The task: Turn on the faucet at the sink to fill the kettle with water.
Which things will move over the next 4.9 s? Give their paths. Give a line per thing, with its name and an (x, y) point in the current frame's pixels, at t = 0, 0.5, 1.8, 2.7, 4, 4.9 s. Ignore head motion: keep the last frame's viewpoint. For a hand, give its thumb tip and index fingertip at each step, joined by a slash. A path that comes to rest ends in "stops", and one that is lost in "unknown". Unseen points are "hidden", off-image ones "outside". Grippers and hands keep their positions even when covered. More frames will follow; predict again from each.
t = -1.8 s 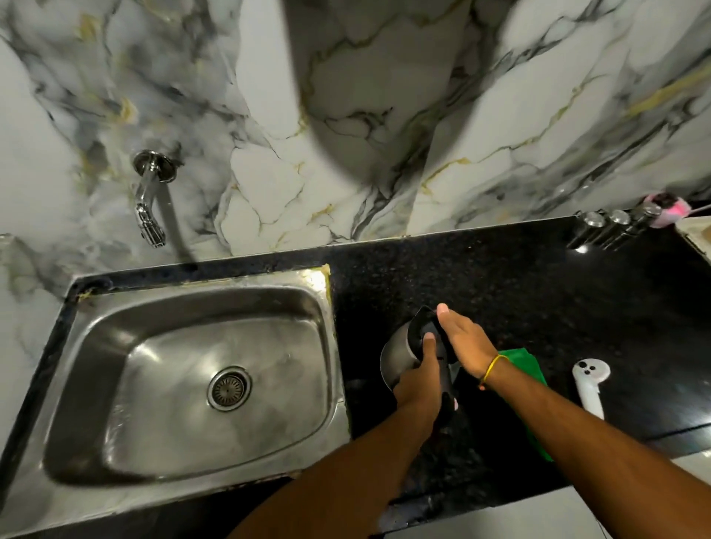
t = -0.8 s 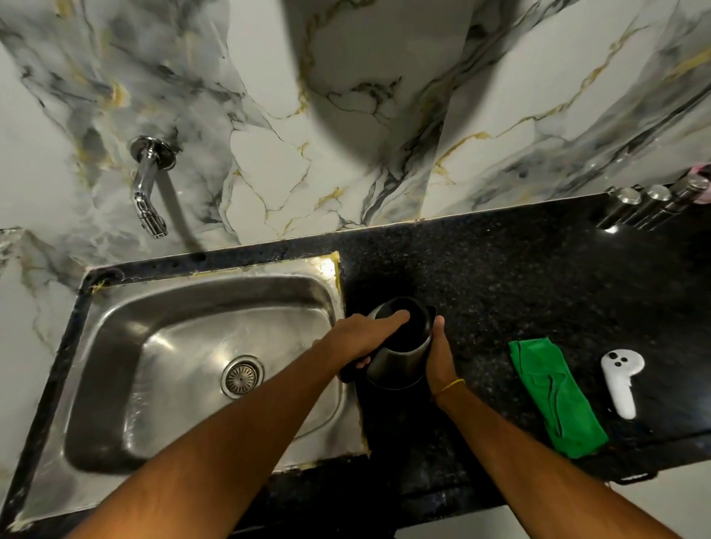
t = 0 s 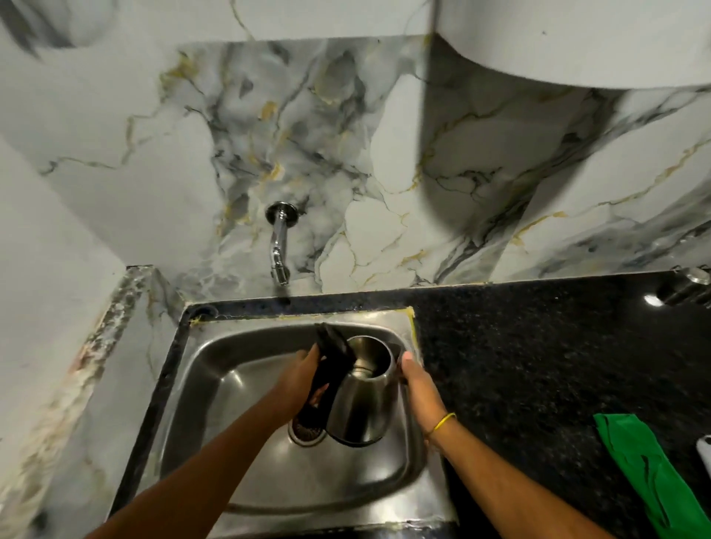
steel kettle with black lid and handle: (360, 391) (278, 350) (281, 334) (282, 327) (291, 339) (291, 341)
chrome faucet knob: (280, 272) (280, 272) (284, 276) (286, 271) (297, 278) (297, 278)
left hand: (322, 339)/(329, 368) (231, 320)/(243, 351) (238, 305)/(252, 324) (242, 298)/(251, 328) (243, 308)/(252, 334) (245, 311)/(250, 345)
right hand: (399, 356)/(387, 365) (276, 273)/(286, 261) (281, 274)/(268, 273) (275, 278)/(280, 266) (334, 307)/(324, 319) (325, 326)/(314, 327)

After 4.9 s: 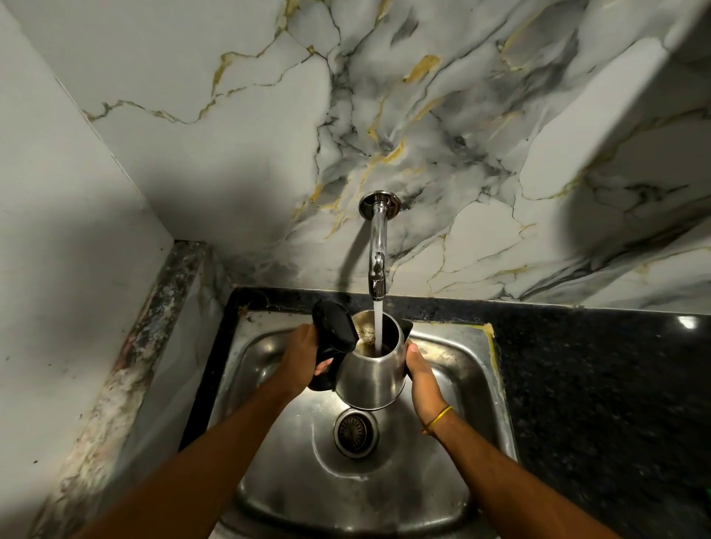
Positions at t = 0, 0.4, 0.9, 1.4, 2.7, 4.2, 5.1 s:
left hand: (324, 322)/(322, 360) (325, 321)/(323, 360) (326, 316)/(331, 354) (324, 320)/(330, 356) (325, 322)/(323, 363) (325, 320)/(332, 348) (325, 320)/(330, 357)
right hand: (409, 346)/(390, 341) (408, 344)/(389, 339) (410, 344)/(391, 337) (409, 344)/(392, 340) (408, 344)/(393, 337) (408, 348)/(396, 348) (422, 333)/(414, 328)

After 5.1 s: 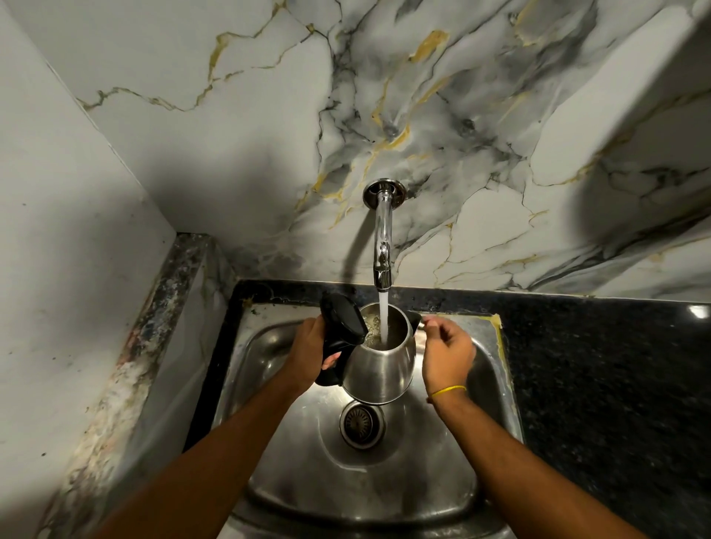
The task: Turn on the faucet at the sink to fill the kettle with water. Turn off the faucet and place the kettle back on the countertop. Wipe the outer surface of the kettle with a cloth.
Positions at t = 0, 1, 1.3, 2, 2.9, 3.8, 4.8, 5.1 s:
steel kettle with black lid and handle: (378, 353) (379, 354) (382, 352) (383, 352) (511, 441) outside outside outside
left hand: (330, 312)/(336, 350) (334, 311)/(335, 353) (335, 311)/(337, 351) (334, 308)/(341, 345) (490, 378)/(463, 418) outside/(689, 534) outside outside
right hand: (429, 324)/(421, 320) (383, 274)/(370, 264) (385, 270)/(369, 263) (394, 281)/(379, 271) (556, 396)/(534, 379) outside outside outside

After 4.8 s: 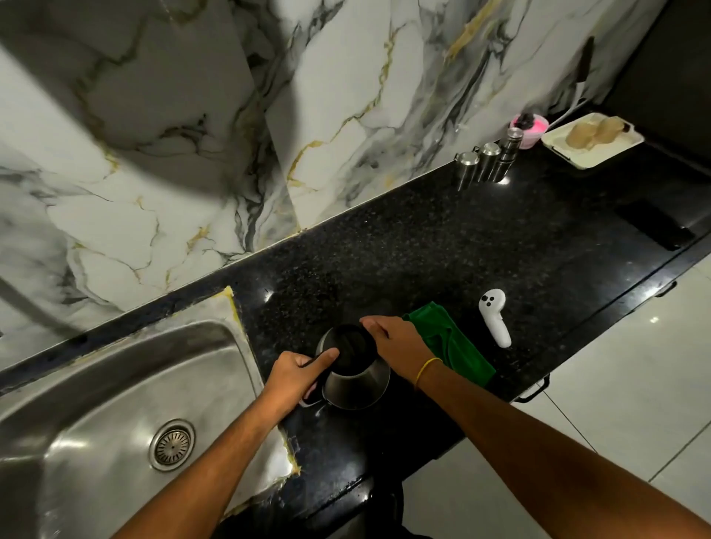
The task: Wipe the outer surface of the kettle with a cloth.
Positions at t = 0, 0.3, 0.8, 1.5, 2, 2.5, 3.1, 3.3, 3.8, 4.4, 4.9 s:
steel kettle with black lid and handle: (353, 366) (354, 366) (354, 365) (350, 360) (346, 364) (346, 363) (325, 337) (312, 314) (313, 288) (290, 266) (287, 286)
green cloth: (450, 346) (450, 346) (449, 341) (395, 305) (320, 333) (295, 342) (335, 284) (355, 274) (309, 335) (296, 310) (330, 351)
left hand: (335, 348)/(313, 391) (335, 348)/(312, 394) (333, 348)/(314, 392) (334, 351)/(314, 385) (329, 365)/(310, 395) (332, 364)/(314, 400) (293, 327)/(273, 382) (273, 300)/(264, 355) (269, 275)/(273, 325) (250, 252)/(258, 292) (247, 259)/(243, 311)
right hand: (368, 321)/(363, 320) (375, 322)/(368, 322) (412, 347)/(439, 315) (392, 302)/(386, 294) (333, 328)/(312, 319) (305, 340)/(301, 344) (344, 297)/(333, 298) (357, 289)/(346, 286) (319, 362)/(315, 328) (287, 334)/(270, 307) (334, 376)/(309, 368)

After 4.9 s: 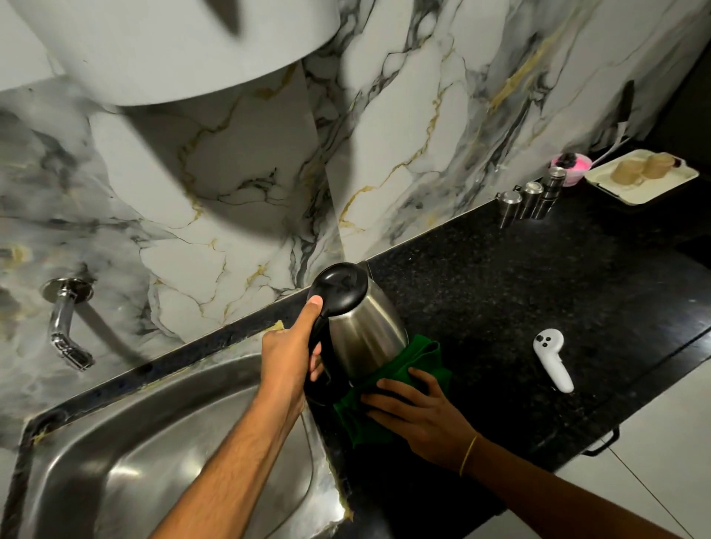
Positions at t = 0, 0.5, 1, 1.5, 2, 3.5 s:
steel kettle with black lid and handle: (357, 323) (346, 338) (349, 359) (394, 401) (399, 409) (382, 409)
green cloth: (391, 389) (438, 331) (363, 280) (333, 350) (393, 343) (478, 389)
left hand: (321, 297)/(316, 346) (300, 311)/(284, 361) (298, 332)/(274, 390) (346, 360)/(325, 414) (357, 381)/(335, 435) (356, 392)/(333, 429)
right hand: (394, 415)/(369, 405) (446, 312)/(436, 309) (372, 295)/(359, 290) (350, 346)/(344, 352) (393, 352)/(397, 360) (407, 365)/(396, 363)

